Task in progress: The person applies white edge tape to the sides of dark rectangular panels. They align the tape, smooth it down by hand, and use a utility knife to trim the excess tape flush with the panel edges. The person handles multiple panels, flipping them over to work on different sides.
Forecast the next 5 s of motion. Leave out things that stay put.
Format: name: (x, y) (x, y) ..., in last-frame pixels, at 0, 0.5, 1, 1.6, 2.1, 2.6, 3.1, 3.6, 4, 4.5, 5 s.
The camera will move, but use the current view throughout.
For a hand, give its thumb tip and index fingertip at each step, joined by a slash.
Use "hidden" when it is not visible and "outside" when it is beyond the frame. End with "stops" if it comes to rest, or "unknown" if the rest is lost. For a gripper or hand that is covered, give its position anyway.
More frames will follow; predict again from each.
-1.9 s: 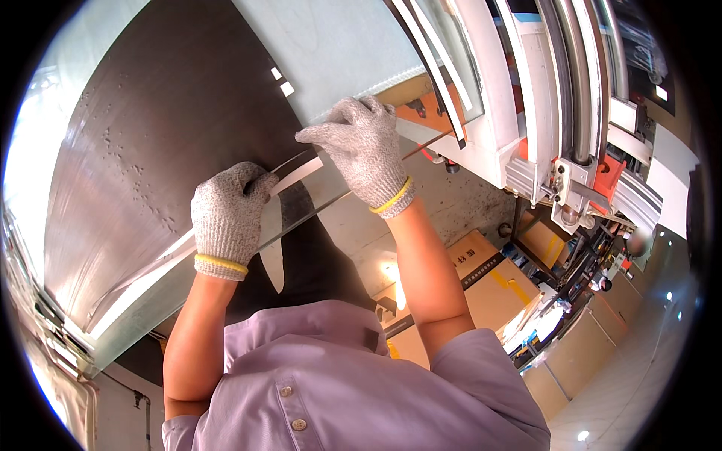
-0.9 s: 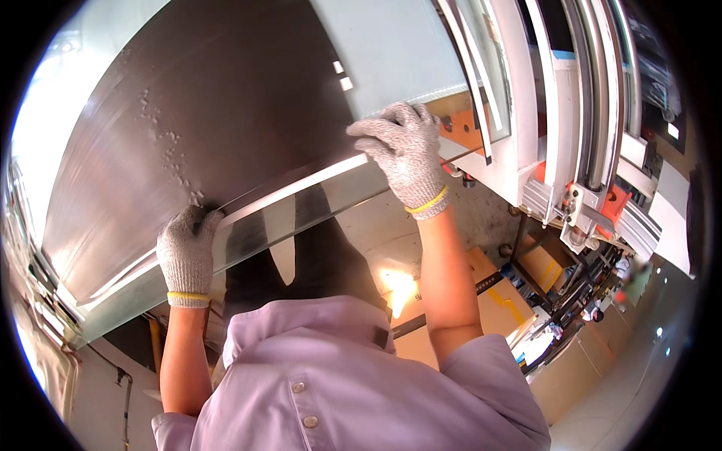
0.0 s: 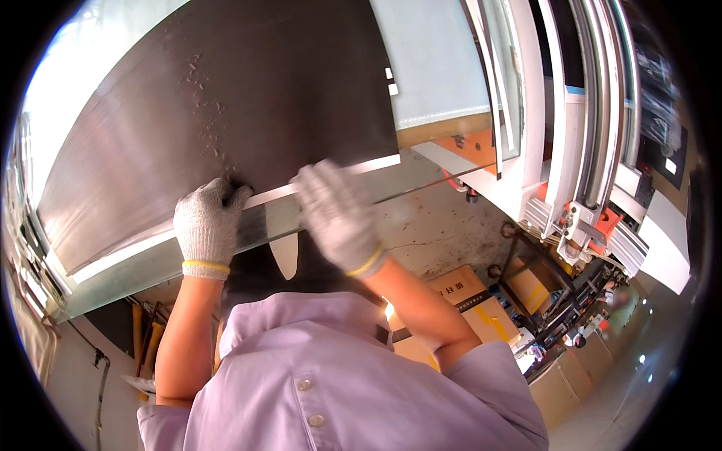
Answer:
long edge tape strip: (192, 212) (202, 205) (243, 192) (269, 191) (263, 192) (240, 201) (250, 206) (248, 198) (245, 200) (252, 201) (263, 192)
left hand: (246, 189)/(231, 191) (245, 188)/(229, 196) (183, 221)/(175, 226) (148, 233)/(144, 235) (153, 227)/(149, 236) (107, 259)/(104, 261) (103, 261)/(101, 261) (104, 257)/(101, 261) (86, 272)/(85, 273) (85, 271)/(84, 271) (87, 251)/(69, 232)
right hand: (313, 205)/(311, 170) (379, 176)/(396, 142) (266, 188)/(290, 183) (266, 187)/(301, 184) (191, 212)/(216, 212) (166, 223)/(188, 220) (171, 224)/(190, 223) (115, 250)/(127, 245) (108, 255)/(117, 250) (110, 255)/(118, 250) (114, 250)/(122, 244)

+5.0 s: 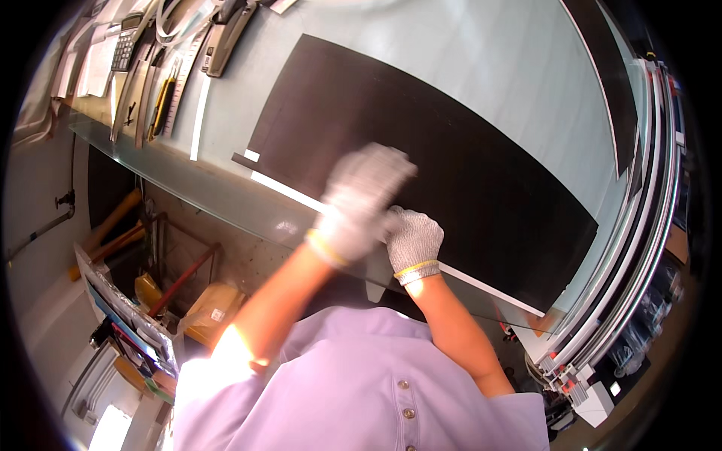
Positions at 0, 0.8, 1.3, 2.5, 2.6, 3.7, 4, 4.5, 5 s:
dark panel stack with white backing: (423, 163) (423, 163) (418, 201) (414, 197) (414, 197) (404, 163) stops
long edge tape strip: (384, 231) (384, 231) (384, 264) (395, 260) (395, 260) (380, 217) stops
yellow utility knife: (161, 104) (161, 104) (161, 104) (161, 104) (161, 104) (161, 104) (157, 96) (234, 188) (239, 186)
small black tape end piece: (240, 159) hidden hidden (243, 231) (242, 228) (232, 152) stops
left hand: (376, 196)/(382, 152) (291, 122)/(284, 83) (287, 126)/(276, 84) (274, 250)/(284, 239) (276, 250)/(285, 237) (176, 123)/(160, 115) (163, 114)/(153, 100) (233, 216)/(228, 185) (243, 215)/(235, 179)
right hand: (373, 217)/(392, 227) (474, 243)/(512, 226) (549, 286)/(568, 286) (414, 287)/(426, 264) (411, 287)/(423, 263) (338, 187)/(340, 173) (266, 158)/(271, 154) (268, 155)/(275, 149) (268, 154)/(274, 148)

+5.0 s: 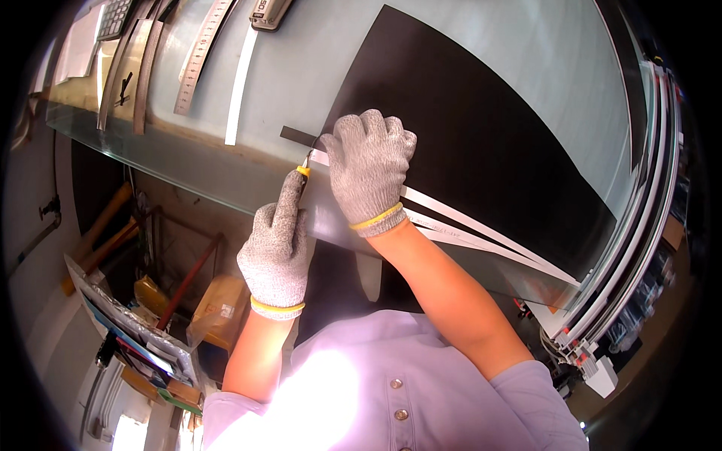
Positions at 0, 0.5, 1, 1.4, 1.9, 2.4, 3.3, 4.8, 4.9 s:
dark panel stack with white backing: (468, 147) (468, 147) (468, 147) (468, 147) (468, 147) (468, 147) (468, 147) (534, 187) (531, 183)
long edge tape strip: (440, 203) (440, 203) (440, 203) (440, 203) (440, 203) (440, 203) hidden (516, 226) (515, 223)
yellow utility knife: (299, 184) (300, 196) (260, 168) (281, 57) stops
bunch of black tape scraps: (124, 89) (124, 89) (124, 89) (124, 89) (145, 82) (176, 196) hidden hidden hidden
left hand: (299, 218)/(293, 175) (302, 226)/(295, 188) (262, 197)/(246, 156) (243, 83)/(232, 48) (146, 90)/(142, 82) (174, 191)/(191, 185) (275, 373)/(277, 369) (467, 201)/(453, 169) (472, 202)/(458, 169)
right hand: (331, 141)/(342, 134) (331, 140)/(344, 135) (335, 138)/(346, 134) (317, 204)/(300, 189) (310, 184)/(311, 178) (250, 192)/(252, 188) (318, 375)/(305, 367) (586, 253)/(589, 254) (585, 248)/(588, 250)

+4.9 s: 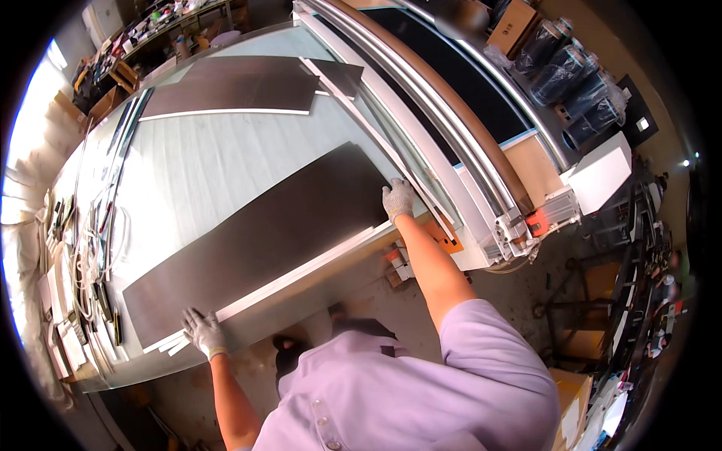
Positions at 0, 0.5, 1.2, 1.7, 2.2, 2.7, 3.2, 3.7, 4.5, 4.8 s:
dark panel stack with white backing: (265, 246) (268, 263) (290, 285) (289, 279) (282, 216) (267, 234) (267, 269) (260, 271) (221, 233) (219, 212)
long edge tape strip: (282, 277) (285, 301) (299, 325) (301, 306) hidden hidden hidden hidden hidden hidden
left hand: (213, 311)/(190, 307) (256, 340)/(229, 314) (268, 339)/(247, 311) (254, 336)/(237, 311) (143, 279)/(139, 273) (163, 284)/(159, 275) (185, 270)/(182, 266) (165, 328)/(158, 334) (128, 319)/(126, 311) (130, 305)/(127, 294)
right hand: (387, 188)/(396, 182) (368, 216)/(371, 197) (419, 256)/(400, 235) (407, 242)/(397, 239) (417, 161)/(406, 157) (377, 190)/(377, 181) (395, 195)/(396, 190) (394, 196)/(394, 191) (401, 165)/(397, 153) (403, 164)/(401, 151)

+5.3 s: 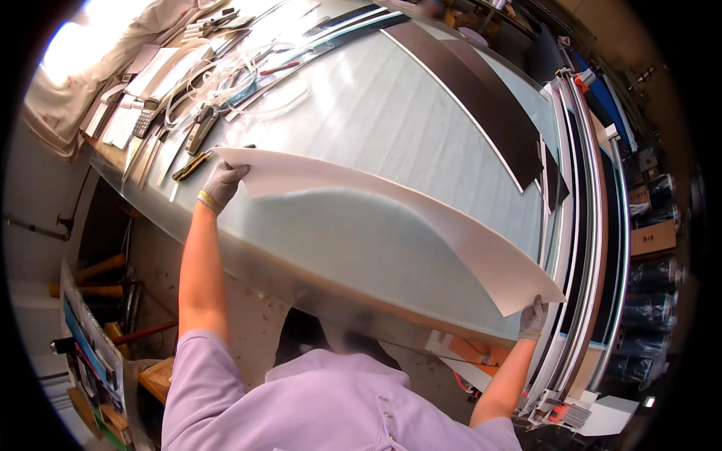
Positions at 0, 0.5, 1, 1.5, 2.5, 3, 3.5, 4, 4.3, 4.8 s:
dark panel stack with white backing: (400, 197) (400, 189) (410, 173) (351, 236) (277, 214) (287, 225) (305, 219) (305, 217) (351, 262) (357, 258)
long edge tape strip: hidden hidden hidden hidden (259, 257) (272, 267) (288, 252) (285, 247) (330, 303) (343, 300)
left hand: (246, 165)/(251, 155) (250, 158)/(254, 149) (259, 142)/(262, 134) (235, 175)/(238, 177) (223, 201)/(226, 198) (233, 206)/(236, 189) (250, 186)/(251, 193) (242, 187)/(245, 190) (221, 182)/(226, 183) (205, 177)/(209, 180)
right hand: (539, 297)/(543, 286) (546, 284)/(549, 274) (563, 275)/(565, 264) (533, 338)/(536, 327) (509, 263)/(511, 258) (279, 188)/(288, 192) (288, 179)/(292, 175) (281, 178)/(281, 170) (311, 191)/(327, 174) (492, 303)/(495, 310)

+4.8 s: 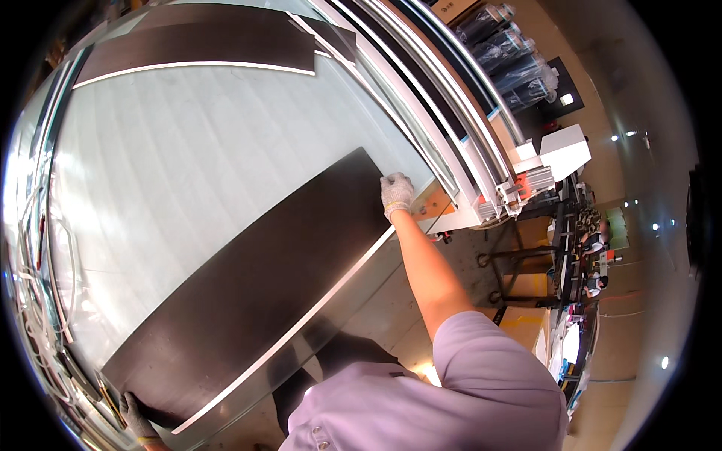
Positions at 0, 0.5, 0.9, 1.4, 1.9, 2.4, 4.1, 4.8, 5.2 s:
dark panel stack with white backing: (259, 288) (260, 283) (253, 267) (212, 221) (186, 235) (162, 213) (188, 333) (170, 347) (171, 354)
long edge tape strip: (296, 325) (297, 318) (260, 281) (186, 238) hidden hidden (227, 379) (200, 386) (192, 385)
left hand: (124, 390)/(127, 385) (122, 383)/(125, 378) (101, 379)/(95, 363) (102, 365)/(92, 340) (90, 316)/(83, 297) (98, 317)/(93, 307) (119, 367)/(107, 354) (132, 375)/(134, 372) (133, 378)/(135, 376)
right hand: (384, 178)/(391, 179) (344, 295)/(324, 261) (362, 199)/(353, 195) (367, 140)/(365, 138) (374, 142)/(369, 135) (374, 129)/(366, 121) (147, 307)/(152, 303) (142, 329)/(123, 321) (130, 342)/(117, 342)

